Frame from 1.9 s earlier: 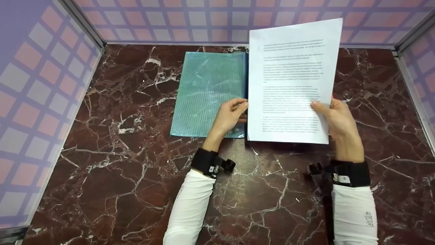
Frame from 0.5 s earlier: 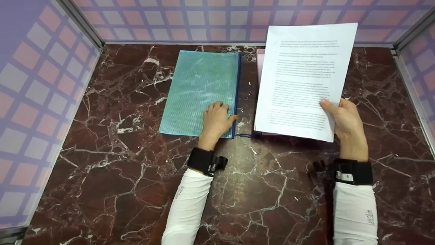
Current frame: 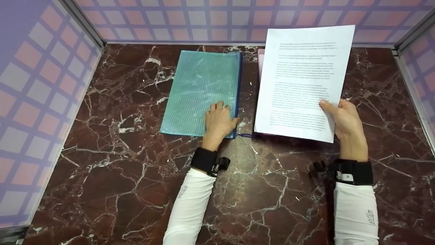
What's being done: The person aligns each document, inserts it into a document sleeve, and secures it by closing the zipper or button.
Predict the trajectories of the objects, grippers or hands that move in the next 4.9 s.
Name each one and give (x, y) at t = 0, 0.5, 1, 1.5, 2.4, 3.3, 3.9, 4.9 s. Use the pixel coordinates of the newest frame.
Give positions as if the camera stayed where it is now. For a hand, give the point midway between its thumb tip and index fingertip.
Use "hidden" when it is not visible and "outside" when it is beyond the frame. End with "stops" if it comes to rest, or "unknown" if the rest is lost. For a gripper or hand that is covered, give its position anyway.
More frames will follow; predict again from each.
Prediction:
stack of white printed pages: (303, 84) (302, 85) (301, 86) (299, 86) (297, 87) (289, 90) (288, 97) (275, 97)
left hand: (231, 110) (228, 112) (231, 108) (232, 106) (222, 106) (223, 106) stops
right hand: (316, 96) (314, 97) (313, 98) (313, 98) (311, 97) (308, 95) (307, 99) (293, 100)

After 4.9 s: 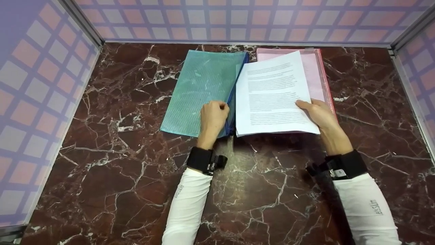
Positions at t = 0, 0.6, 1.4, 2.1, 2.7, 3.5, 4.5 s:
stack of white printed pages: (274, 95) (270, 93) (270, 90) (270, 89) (272, 87) (261, 90) (241, 94)
right hand: (291, 99) (287, 97) (287, 97) (289, 96) (291, 93) (279, 93) (256, 98)

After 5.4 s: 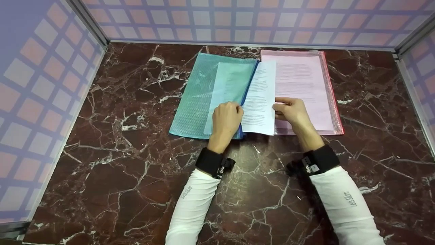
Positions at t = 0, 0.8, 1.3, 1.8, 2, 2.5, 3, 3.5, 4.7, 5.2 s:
stack of white printed pages: (243, 96) (231, 95) (224, 95) (220, 95) (219, 95) (215, 94) stops
left hand: (234, 109) (236, 109) (238, 108) (239, 107) (239, 108) (235, 106) (234, 106) (231, 100) (236, 130) (230, 126)
right hand: (271, 101) (258, 100) (251, 99) (245, 99) (244, 99) (238, 101) (259, 98) (270, 103) stops

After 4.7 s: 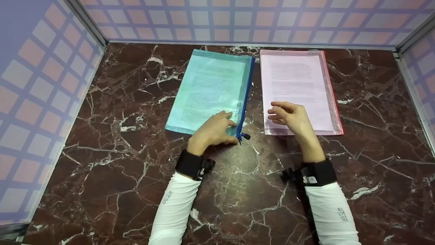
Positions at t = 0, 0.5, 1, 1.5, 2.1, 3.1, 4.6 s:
stack of white printed pages: (211, 93) (212, 91) (213, 89) (217, 89) (222, 91) (228, 92) (243, 88)
teal mesh document sleeve with blue zipper: (212, 93) (212, 91) (213, 89) (217, 89) (222, 91) (228, 92) (243, 88)
left hand: (235, 131) (229, 127) (229, 111) (233, 107) (239, 111) (243, 113) (224, 103)
right hand: (269, 103) (269, 103) (264, 105) (249, 111) (241, 113) (260, 104) (282, 101)

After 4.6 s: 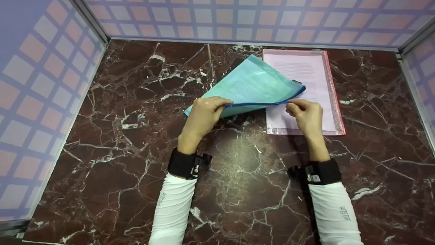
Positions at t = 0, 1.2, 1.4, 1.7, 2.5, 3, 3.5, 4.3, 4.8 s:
stack of white printed pages: (246, 87) (241, 86) (240, 86) (238, 86) (243, 83) (249, 85) (254, 89) (255, 95) (259, 95)
teal mesh document sleeve with blue zipper: (246, 87) (241, 86) (240, 86) (238, 86) (243, 83) (249, 85) (254, 89) (256, 95) (259, 95)
left hand: (227, 101) (204, 94) (201, 93) (197, 93) (206, 93) (229, 101) (246, 116) (267, 142) (230, 104)
right hand: (285, 100) (303, 99) (308, 100) (312, 100) (301, 96) (287, 97) (279, 98) (270, 108) (272, 104)

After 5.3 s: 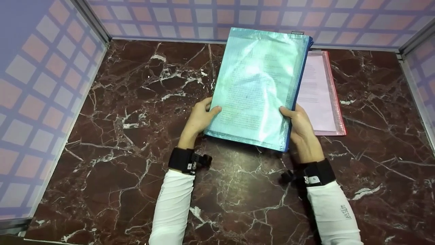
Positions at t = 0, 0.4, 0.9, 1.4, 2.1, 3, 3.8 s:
stack of white printed pages: (260, 88) (256, 78) (244, 82) (233, 88) (225, 95) (224, 97) (218, 93)
teal mesh document sleeve with blue zipper: (260, 88) (256, 78) (244, 82) (233, 88) (225, 95) (225, 97) (220, 93)
left hand: (216, 99) (213, 96) (207, 98) (198, 103) (193, 107) (212, 121) (211, 116)
right hand: (276, 100) (277, 97) (274, 104) (262, 107) (255, 109) (249, 129) (243, 126)

